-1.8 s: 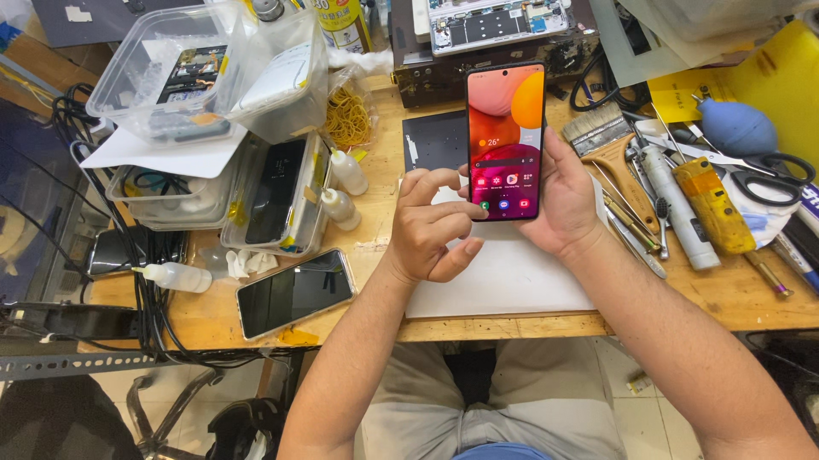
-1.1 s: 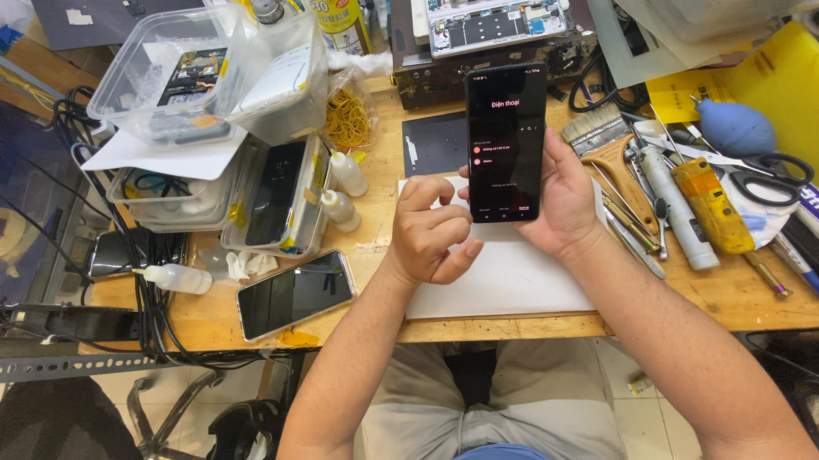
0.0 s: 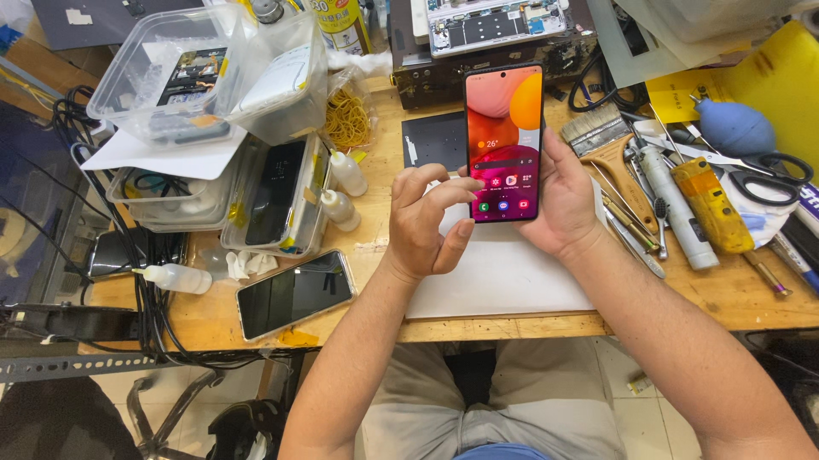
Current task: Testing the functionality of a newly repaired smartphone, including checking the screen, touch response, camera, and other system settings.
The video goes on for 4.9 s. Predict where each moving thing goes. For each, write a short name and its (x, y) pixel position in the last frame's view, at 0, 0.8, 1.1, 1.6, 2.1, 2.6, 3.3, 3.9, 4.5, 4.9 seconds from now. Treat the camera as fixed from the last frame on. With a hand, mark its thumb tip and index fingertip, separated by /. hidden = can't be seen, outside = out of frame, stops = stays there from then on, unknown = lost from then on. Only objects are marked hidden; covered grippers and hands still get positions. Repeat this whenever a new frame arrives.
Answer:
left hand: (469, 227)/(471, 207) (473, 229)/(464, 219) (487, 237)/(485, 217) (465, 228)/(464, 229) (510, 275)/(476, 258) (469, 233)/(462, 236) (455, 215)/(463, 218) (473, 233)/(458, 241) (526, 274)/(497, 253) (520, 270)/(497, 254)

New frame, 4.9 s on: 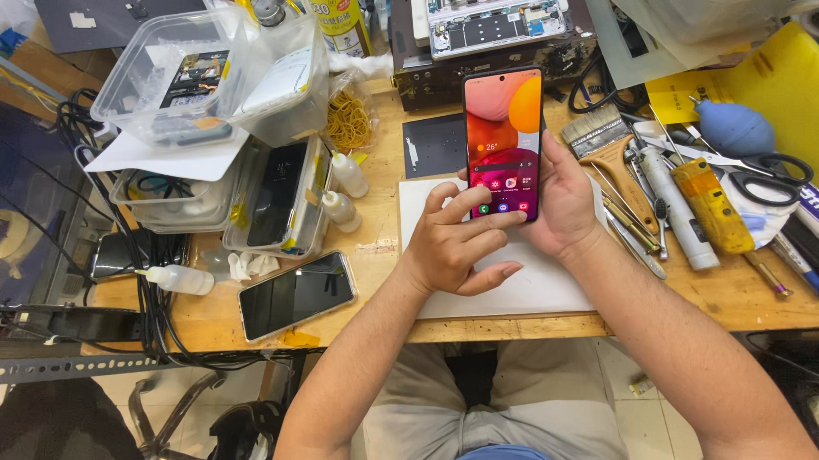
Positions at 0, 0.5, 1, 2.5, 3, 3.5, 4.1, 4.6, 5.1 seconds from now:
left hand: (521, 270)/(498, 255) (456, 203)/(456, 191) (460, 204)/(462, 185) (470, 213)/(474, 190) (529, 282)/(505, 258) (476, 224)/(476, 222) (459, 200)/(463, 180) (469, 210)/(470, 206) (473, 214)/(471, 215)
right hand: (550, 135)/(500, 143) (550, 143)/(501, 139) (552, 143)/(511, 138) (549, 143)/(502, 125) (548, 148)/(499, 140) (551, 143)/(506, 137) (551, 147)/(505, 147) stops

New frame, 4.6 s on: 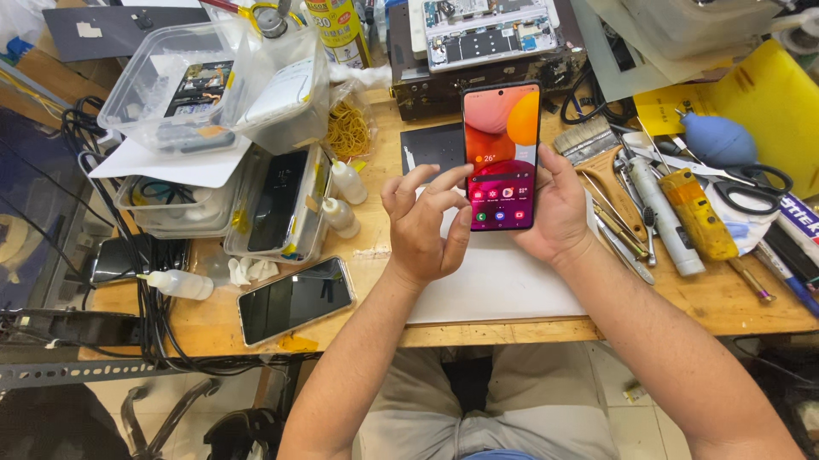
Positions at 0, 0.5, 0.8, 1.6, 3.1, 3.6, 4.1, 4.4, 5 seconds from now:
black smartphone with colorful lit screen: (500, 157) (499, 158) (499, 158) (496, 159) (485, 172) stops
left hand: (465, 216)/(466, 212) (469, 220)/(467, 221) (501, 248)/(499, 222) (513, 264)/(513, 207) (455, 202)/(430, 153) (462, 209)/(436, 154) (444, 208)/(439, 175) (455, 210)/(446, 177) (455, 208)/(446, 175)
right hand: (542, 153)/(497, 156) (542, 156)/(500, 159) (544, 152)/(497, 155) (538, 150)/(493, 155) (525, 162)/(477, 164) stops

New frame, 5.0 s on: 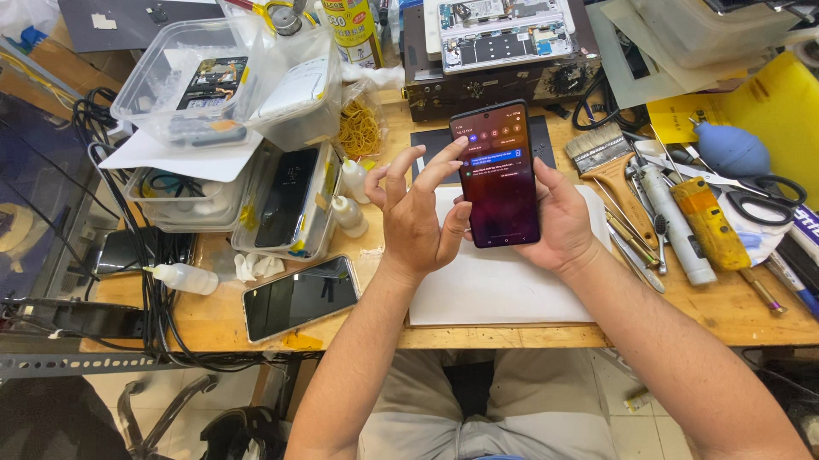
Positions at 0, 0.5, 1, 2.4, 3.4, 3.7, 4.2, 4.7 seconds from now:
black smartphone with colorful lit screen: (496, 175) (503, 165) (507, 161) stops
left hand: (468, 209)/(460, 176) (458, 202)/(450, 172) (465, 203)/(458, 169) (468, 203)/(459, 168) (468, 202)/(460, 171) (467, 203)/(460, 170) (467, 203)/(461, 171) (492, 235)/(494, 217)
right hand: (535, 168)/(491, 168) (544, 161)/(490, 160) (552, 154)/(495, 149) (552, 150)/(495, 153) (558, 153)/(506, 150) (557, 152)/(506, 151) (558, 151)/(505, 149) (564, 151)/(513, 146)

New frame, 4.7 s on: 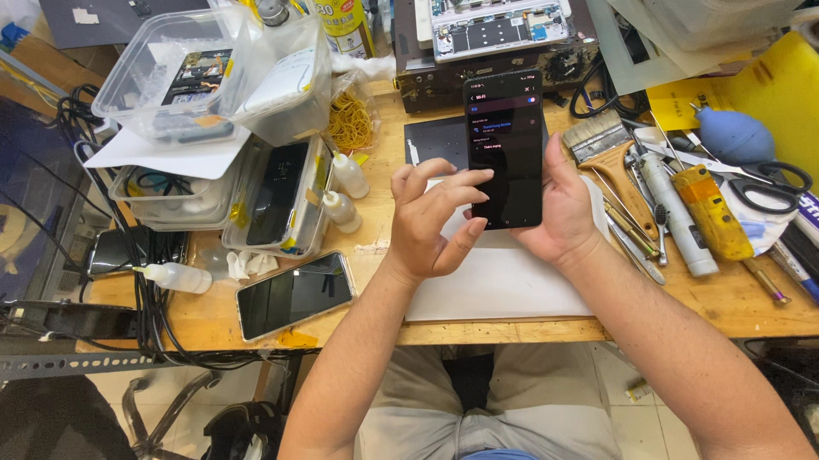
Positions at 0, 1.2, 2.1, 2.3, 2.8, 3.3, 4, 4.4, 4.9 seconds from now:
left hand: (485, 228)/(487, 210) (461, 214)/(468, 223) (456, 219)/(453, 233) (453, 217)/(450, 234) (453, 212)/(460, 228) (456, 213)/(456, 225) (460, 209)/(469, 203) (478, 234)/(470, 230) (510, 277)/(472, 258)
right hand: (560, 139)/(507, 135) (560, 139)/(500, 153) (558, 138)/(501, 151) (557, 137)/(500, 150) (558, 139)/(499, 152) (557, 139)/(498, 153) (561, 138)/(504, 142) (561, 138)/(501, 144) (560, 133)/(499, 148)

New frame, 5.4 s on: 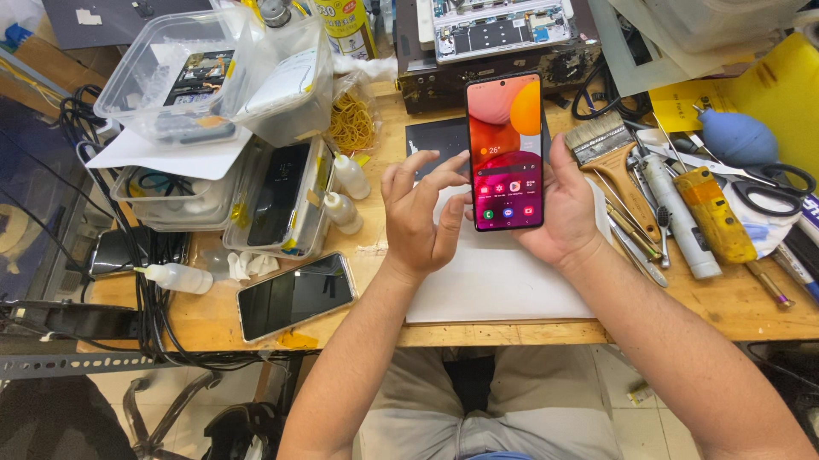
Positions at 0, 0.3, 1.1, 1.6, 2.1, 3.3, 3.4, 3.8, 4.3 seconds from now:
left hand: (456, 204)/(465, 192) (485, 227)/(479, 201) (496, 247)/(493, 203) (464, 209)/(464, 183) (463, 210)/(463, 183) (470, 208)/(469, 180) (471, 220)/(471, 203) (499, 281)/(466, 261) (425, 218)/(440, 229)
right hand: (562, 133)/(502, 150) (560, 138)/(497, 153) (561, 138)/(507, 157) (559, 135)/(502, 141) (560, 138)/(502, 136) (543, 143)/(492, 151) (539, 144)/(486, 153) (554, 135)/(487, 151) (562, 127)/(499, 142)

